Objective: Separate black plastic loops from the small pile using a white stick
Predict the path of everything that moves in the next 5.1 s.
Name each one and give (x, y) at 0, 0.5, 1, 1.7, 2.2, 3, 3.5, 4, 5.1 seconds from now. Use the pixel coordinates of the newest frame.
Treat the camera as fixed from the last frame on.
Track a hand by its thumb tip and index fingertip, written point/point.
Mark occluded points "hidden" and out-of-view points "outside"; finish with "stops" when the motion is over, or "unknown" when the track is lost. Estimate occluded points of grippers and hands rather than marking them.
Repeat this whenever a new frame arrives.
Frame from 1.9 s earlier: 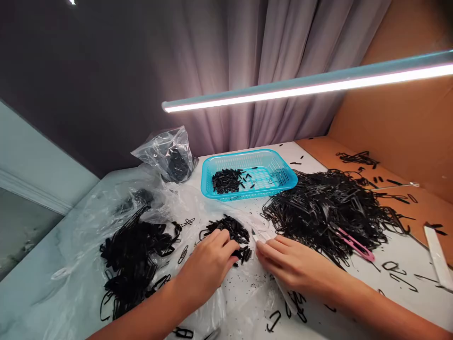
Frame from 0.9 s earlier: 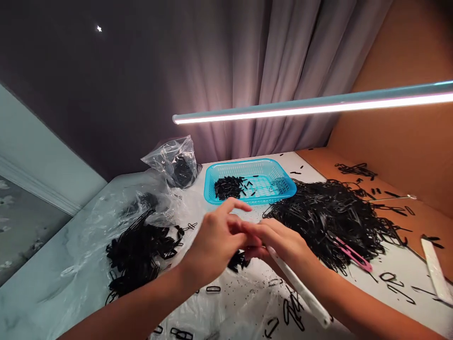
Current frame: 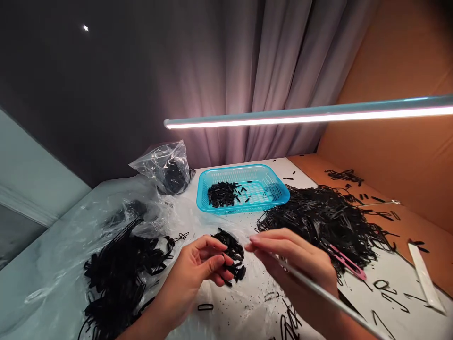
white stick tool: (327, 296) (266, 300) (265, 304) (263, 304) (261, 304) (248, 303) (306, 284) (321, 253) (312, 301)
small black plastic piece: (225, 263) (224, 268) (224, 273) (227, 274) (223, 268) (225, 272) (225, 273) hidden hidden
left hand: (225, 255)/(227, 254) (226, 265)/(221, 264) (227, 269)/(219, 270) (230, 267)/(220, 270) (225, 262)/(219, 263) (227, 265)/(221, 266) (229, 269)/(223, 266) (240, 271)/(242, 268) (232, 248)/(235, 243)
right hand: (262, 256)/(256, 247) (246, 286)/(244, 284) (243, 291)/(243, 289) (245, 291)/(230, 292) (246, 291)/(242, 291) (242, 284)/(236, 289) (261, 244)/(259, 245) (270, 230)/(276, 238) (259, 262)/(263, 264)

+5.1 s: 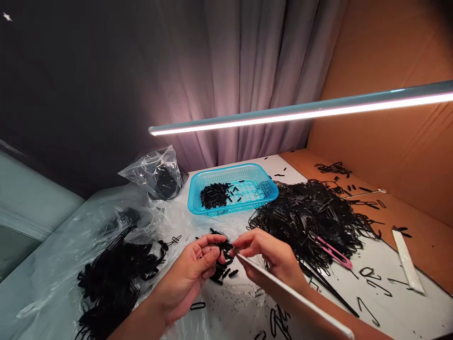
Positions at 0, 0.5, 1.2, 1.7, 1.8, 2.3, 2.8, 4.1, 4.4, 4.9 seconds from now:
white stick tool: (292, 294) (271, 300) (267, 301) (272, 300) (273, 299) (249, 303) (269, 300) (250, 305) (273, 291) (275, 266)
small black plastic piece: (227, 247) (221, 263) (218, 259) (221, 264) (221, 265) (224, 268) (218, 265) (225, 267) (237, 280) hidden
left hand: (220, 249)/(224, 244) (222, 259)/(222, 260) (222, 257)/(221, 261) (222, 261)/(217, 267) (221, 261)/(217, 268) (219, 269)/(220, 275) (213, 264)/(212, 273) (218, 270)/(223, 284) (222, 282)/(232, 298) (205, 249)/(203, 255)
right hand: (244, 260)/(247, 262) (236, 276)/(236, 275) (235, 276)/(235, 276) (236, 281)/(233, 277) (235, 283)/(233, 277) (239, 279)/(228, 277) (236, 284)/(234, 283) (243, 283)/(235, 287) (250, 259)/(240, 250) (252, 266)/(251, 269)

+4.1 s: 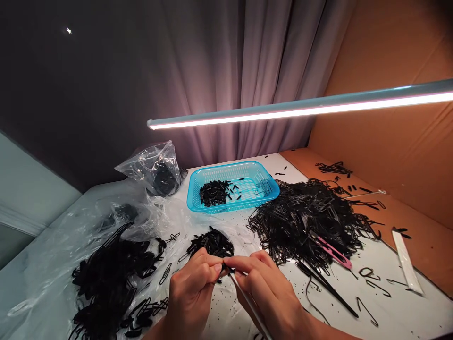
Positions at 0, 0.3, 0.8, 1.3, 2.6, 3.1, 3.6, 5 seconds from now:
white stick tool: (251, 307) (275, 293) (276, 266) (270, 287) (265, 300) (270, 296) (272, 298) (283, 296)
small black plastic piece: (226, 267) (237, 280) hidden hidden hidden hidden hidden hidden
small black plastic piece: hidden hidden hidden (229, 272) (222, 264) (224, 266) (222, 268) (222, 274)
left hand: (218, 269)/(224, 284) (222, 282)/(233, 299) (204, 247)/(202, 254) (210, 245)/(221, 251) (224, 261)/(219, 268) (227, 264)/(224, 272) (223, 266)/(221, 275) (224, 271)/(222, 281)
right hand: (245, 284)/(236, 288) (251, 259)/(241, 250) (252, 265)/(251, 268) (244, 277)/(240, 277) (238, 281)/(238, 281) (245, 268)/(240, 271) (241, 286)/(235, 282) (246, 285)/(242, 281)

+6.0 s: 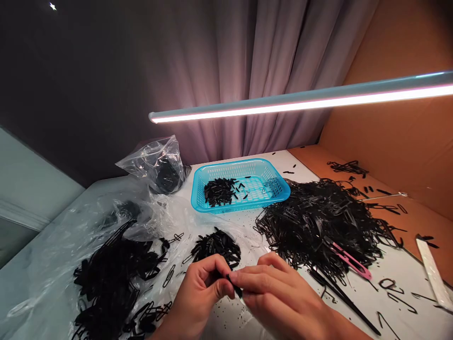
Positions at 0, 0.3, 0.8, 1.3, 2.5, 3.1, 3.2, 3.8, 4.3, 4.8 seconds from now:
white stick tool: (280, 315) (273, 313) (284, 290) (292, 310) (272, 318) (266, 317) (255, 320) (270, 319) (264, 322) (265, 317)
small black plastic piece: hidden hidden hidden (231, 266) (227, 282) (230, 282) (231, 283) (226, 277) (227, 279) (229, 275)
left hand: (235, 283)/(231, 289) (235, 288)/(229, 290) (207, 242)/(212, 260) (224, 259)/(230, 255) (228, 273)/(226, 275) (232, 273)/(226, 274) (235, 271)/(227, 273) (225, 269)/(221, 270) stops
right hand: (254, 302)/(250, 308) (263, 288)/(251, 291) (249, 277)/(250, 279) (245, 276)/(247, 283) (248, 299)/(246, 301) (248, 294)/(245, 299) (250, 296)/(241, 301) (251, 303)/(248, 305) (248, 298)/(246, 305) (259, 289)/(248, 292)

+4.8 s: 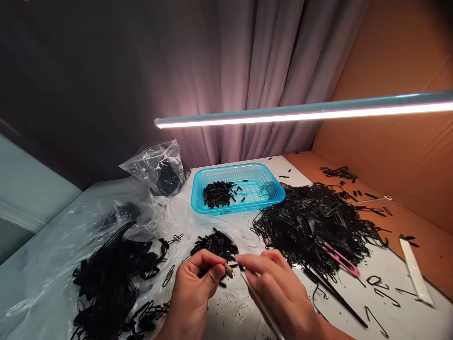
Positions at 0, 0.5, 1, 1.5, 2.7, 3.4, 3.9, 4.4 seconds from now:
white stick tool: (262, 307) (275, 262) (265, 287) (277, 295) hidden (277, 299) (268, 302) (269, 289)
small black plastic piece: hidden hidden hidden (228, 263) (223, 267) (225, 266) (225, 270) (229, 272)
left hand: (227, 267)/(223, 269) (197, 235)/(197, 251) (219, 251)/(221, 245) (219, 252)/(220, 257) (224, 259)/(222, 263) (223, 260)/(222, 266) (225, 263)/(224, 267) (228, 268)/(227, 274)
right hand: (256, 282)/(246, 285) (253, 263)/(253, 266) (239, 259)/(238, 262) (242, 273)/(237, 272) (243, 284)/(234, 288) (244, 281)/(242, 281) (240, 276)/(240, 282) (249, 288)/(237, 286)

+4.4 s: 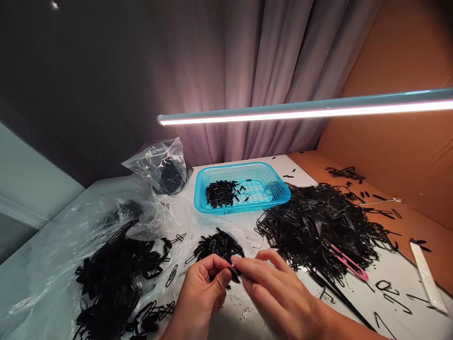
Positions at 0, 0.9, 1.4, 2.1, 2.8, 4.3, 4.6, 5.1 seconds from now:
white stick tool: (276, 293) (275, 278) (292, 287) (280, 304) (278, 307) (256, 305) (277, 282) (303, 254)
small black plastic piece: hidden hidden hidden (227, 269) (232, 271) (231, 272) (230, 265) (218, 234)
left hand: (233, 270)/(232, 276) (214, 245)/(224, 251) (229, 256)/(229, 245) (230, 264)/(231, 267) (232, 266)/(223, 267) (230, 266)/(218, 273) (232, 263)/(217, 267) (221, 230)/(225, 221)
right hand: (256, 292)/(243, 290) (251, 261)/(250, 264) (253, 261)/(254, 264) (251, 285)/(248, 282) (248, 285)/(248, 286) (247, 283)/(241, 288) (252, 283)/(243, 287) (261, 244)/(263, 249)

